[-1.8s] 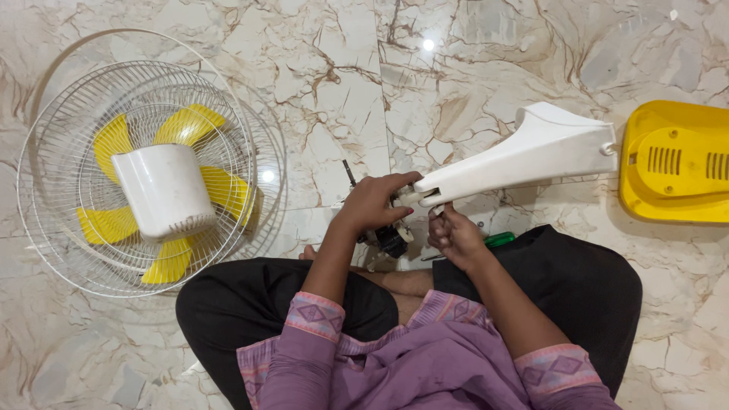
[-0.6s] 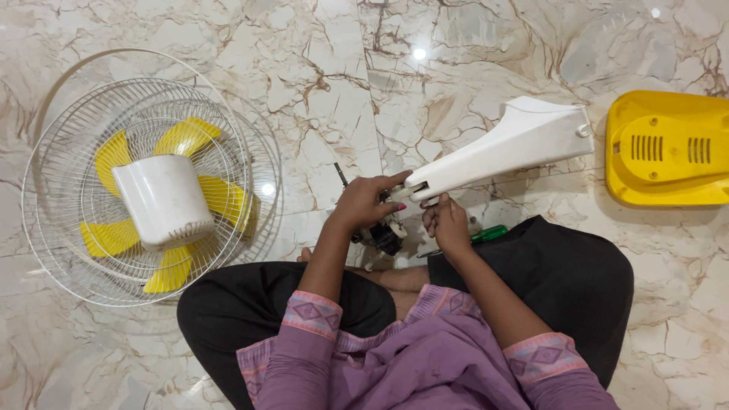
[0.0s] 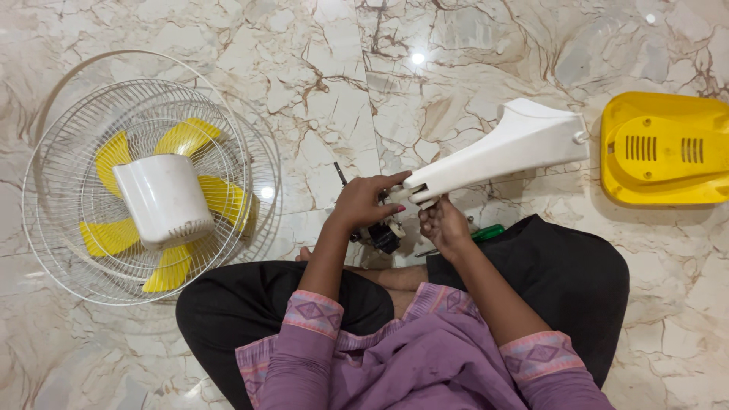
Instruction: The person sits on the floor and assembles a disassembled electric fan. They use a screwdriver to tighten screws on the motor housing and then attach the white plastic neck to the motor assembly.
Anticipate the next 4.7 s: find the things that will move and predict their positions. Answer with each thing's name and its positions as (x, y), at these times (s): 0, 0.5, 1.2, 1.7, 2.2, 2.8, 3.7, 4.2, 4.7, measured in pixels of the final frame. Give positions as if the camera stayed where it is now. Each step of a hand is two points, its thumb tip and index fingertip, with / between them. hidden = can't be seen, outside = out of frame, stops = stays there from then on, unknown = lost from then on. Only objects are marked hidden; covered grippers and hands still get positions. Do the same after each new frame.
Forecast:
white plastic fan neck: (513, 146) (510, 149) (519, 152) (529, 145) (527, 135) (520, 131) (522, 127) (525, 132) (527, 136)
left hand: (400, 210)/(410, 170) (411, 209)/(407, 178) (397, 231)/(391, 186) (417, 230)/(398, 184) (418, 222)/(408, 178) (415, 223)/(404, 179) (421, 221)/(428, 179) stops
right hand: (444, 191)/(424, 204) (436, 201)/(431, 194) (451, 200)/(433, 179) (507, 180)/(461, 171) (512, 174)/(455, 168) (497, 175)/(444, 172) (443, 186)/(436, 186) (440, 186)/(444, 203) (439, 190)/(440, 200)

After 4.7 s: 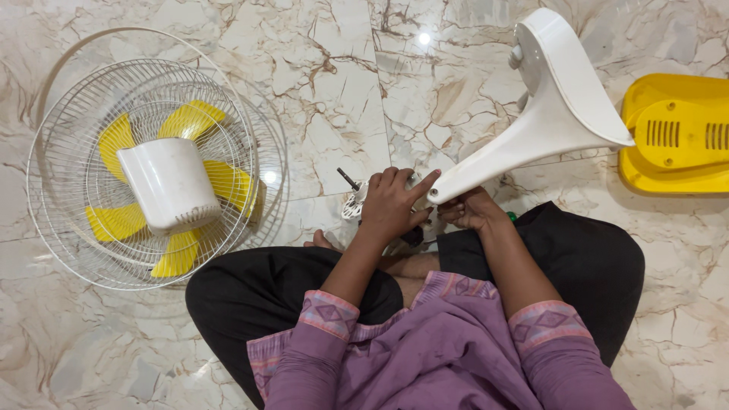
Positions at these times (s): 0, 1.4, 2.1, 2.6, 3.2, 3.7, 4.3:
white plastic fan neck: (542, 123) (533, 112) (533, 113) (514, 100) (517, 99) (525, 107) (530, 119)
left hand: (426, 212)/(439, 171) (431, 209)/(429, 162) (432, 211)/(417, 163) (430, 206)/(414, 161) (428, 206)/(417, 162) (438, 204)/(412, 169) (424, 212)/(410, 175)
right hand: (448, 179)/(449, 190) (457, 174)/(448, 177) (454, 174)/(446, 172) (476, 168)/(462, 163) (454, 174)/(457, 165) (457, 174)/(462, 155) (449, 178)/(460, 161)

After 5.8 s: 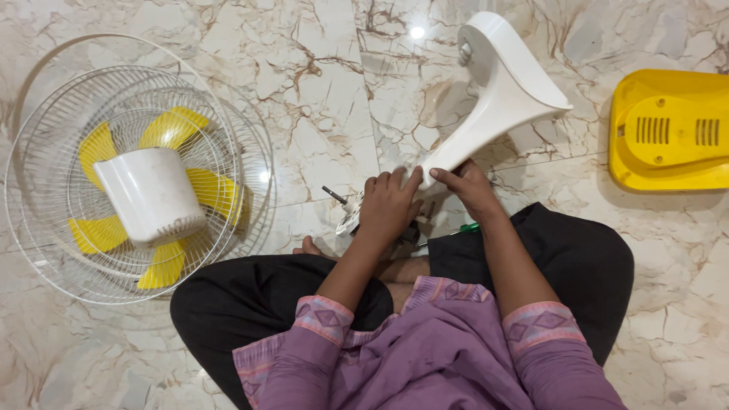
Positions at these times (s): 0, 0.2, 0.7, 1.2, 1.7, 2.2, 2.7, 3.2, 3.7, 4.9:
white plastic fan neck: (499, 108) (495, 107) (498, 106) (503, 109) (506, 109) (505, 108) (496, 103) (489, 100) stops
fan motor assembly: (377, 219) (377, 220) (379, 221) (385, 222) (395, 227) stops
left hand: (420, 204)/(419, 168) (419, 202)/(419, 172) (422, 204)/(418, 171) (427, 207)/(415, 166) (430, 208)/(417, 173) (432, 202)/(421, 178) (423, 171)/(422, 180) (428, 173)/(423, 185) (430, 176)/(417, 189) (432, 181)/(419, 190)
right hand: (434, 173)/(436, 160) (437, 169)/(439, 159) (467, 210)/(479, 201) (451, 196)/(449, 190) (449, 195)/(446, 188) (432, 197)/(426, 188) (431, 195)/(432, 185) (433, 191)/(432, 182) (441, 191)/(433, 184) (445, 180)/(443, 180)

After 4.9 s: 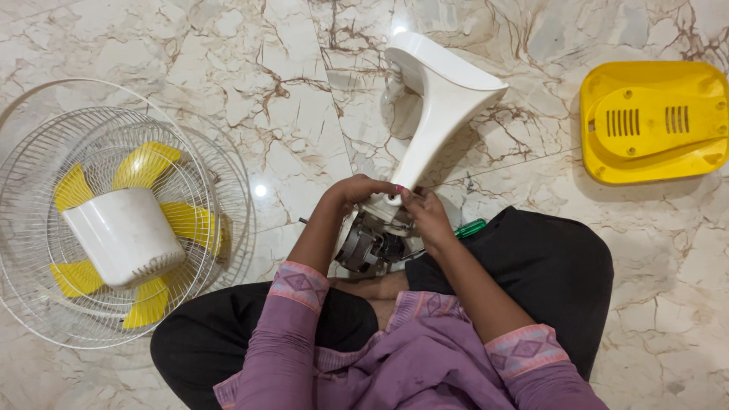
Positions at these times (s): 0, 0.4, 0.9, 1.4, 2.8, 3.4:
white plastic fan neck: (442, 108) (438, 107) (437, 103) (425, 102) (385, 88) (379, 90)
fan motor assembly: (367, 239) (362, 242) (360, 242) (361, 247) (350, 241) (348, 242)
left hand: (395, 190)/(386, 198) (394, 189)/(389, 198) (394, 189)/(392, 198) (386, 190)/(381, 199) (371, 178)/(371, 198) (370, 177)/(374, 197)
right hand: (405, 190)/(406, 188) (404, 195)/(411, 192) (403, 196)/(407, 189) (396, 194)/(393, 180) (375, 188)/(376, 169) (372, 186)/(372, 166)

